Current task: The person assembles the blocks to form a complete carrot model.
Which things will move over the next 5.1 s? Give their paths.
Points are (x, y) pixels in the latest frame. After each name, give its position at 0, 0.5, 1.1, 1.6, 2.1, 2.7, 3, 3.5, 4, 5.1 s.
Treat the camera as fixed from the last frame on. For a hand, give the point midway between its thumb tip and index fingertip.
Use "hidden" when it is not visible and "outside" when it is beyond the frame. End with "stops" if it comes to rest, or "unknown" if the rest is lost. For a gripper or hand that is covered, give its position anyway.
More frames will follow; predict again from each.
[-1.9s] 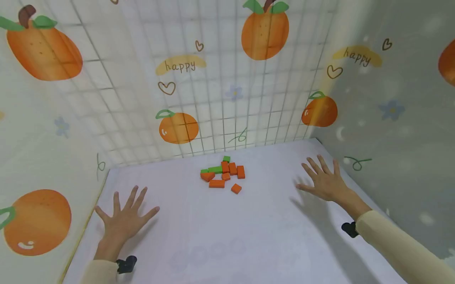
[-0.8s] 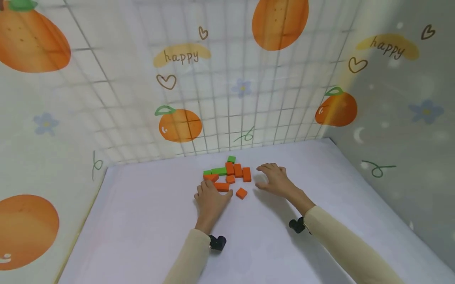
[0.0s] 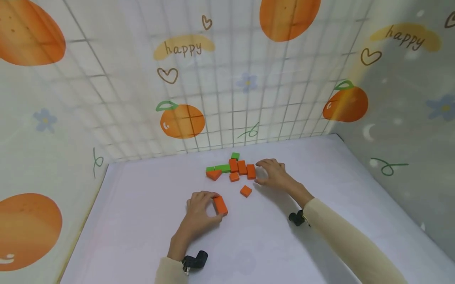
orange rectangular block: (251, 171) (251, 171) (255, 173) (239, 195) (226, 203) stops
orange rectangular block: (242, 167) (242, 167) (242, 167) (242, 167) (242, 167) (242, 167) (242, 167) (242, 167) (242, 167) (233, 200)
right hand: (254, 172) (250, 170) (253, 174) (239, 195) (227, 204) (228, 194) (237, 174) (239, 167) (240, 167) (233, 202)

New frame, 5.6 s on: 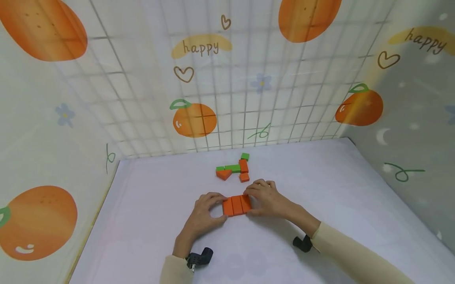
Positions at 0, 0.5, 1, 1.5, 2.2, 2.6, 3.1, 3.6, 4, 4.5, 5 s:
small orange square block: hidden (256, 192) (253, 196) (240, 216) (236, 220) stops
small orange square block: (245, 177) (245, 177) (245, 177) (245, 177) (245, 177) (245, 177) (244, 177) (249, 178) (248, 196) (247, 217) (245, 217)
right hand: (245, 203) (255, 192) (253, 199) (241, 217) (236, 219) (245, 187) (244, 179) (249, 179) (250, 198) (248, 218) (246, 219)

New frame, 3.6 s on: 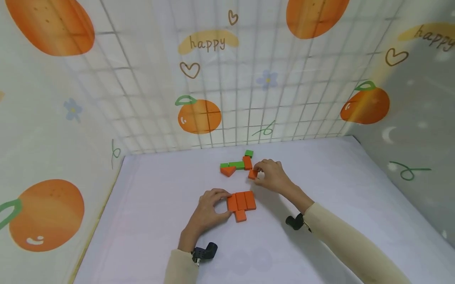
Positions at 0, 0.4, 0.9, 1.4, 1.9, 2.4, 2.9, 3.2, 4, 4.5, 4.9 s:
small orange square block: (253, 175) (253, 193) (251, 214) stops
orange rectangular block: (247, 163) (247, 163) (247, 163) (247, 163) (247, 163) (247, 162) (248, 161) (252, 160) (250, 204) (246, 225) (247, 225)
right hand: (253, 177) (255, 195) (253, 214) (251, 215) (251, 180) (248, 167) (249, 167) (255, 164) (257, 205) (254, 223) (254, 218)

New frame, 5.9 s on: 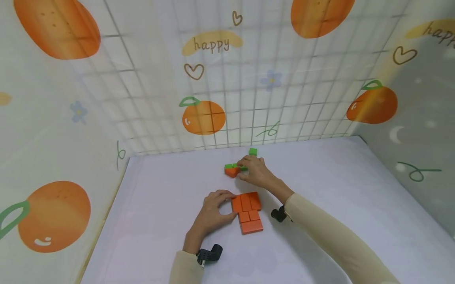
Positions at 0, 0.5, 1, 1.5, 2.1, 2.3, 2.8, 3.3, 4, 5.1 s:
orange triangular block: (232, 172) (232, 172) (237, 170) (244, 176) (248, 194) (250, 198) (253, 214) (254, 229) (252, 234) (254, 235)
right hand: (236, 171) (232, 172) (237, 172) (244, 179) (250, 194) (251, 200) (254, 216) (255, 230) (253, 234) (250, 177)

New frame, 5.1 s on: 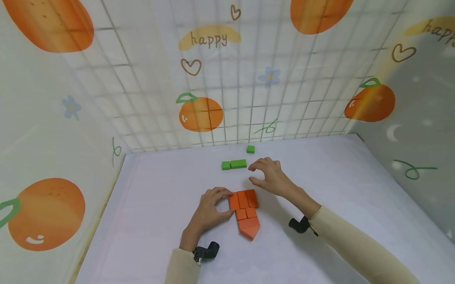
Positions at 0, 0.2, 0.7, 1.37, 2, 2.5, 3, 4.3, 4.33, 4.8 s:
green rectangular block: (238, 163) (238, 163) (238, 163) (238, 167) (239, 186) stops
small green square block: (226, 165) (226, 165) (226, 165) (226, 165) (226, 165) (226, 165) (226, 165) (227, 182) stops
right hand: (247, 175) (246, 169) (242, 162) (241, 167) (244, 185) (243, 180) (229, 165) (228, 181) (228, 181) (247, 152)

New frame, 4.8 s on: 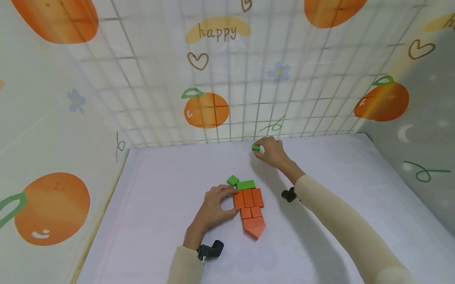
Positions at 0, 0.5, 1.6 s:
small green square block: (256, 148) (256, 146) (255, 169)
right hand: (252, 150) (256, 147) (256, 169)

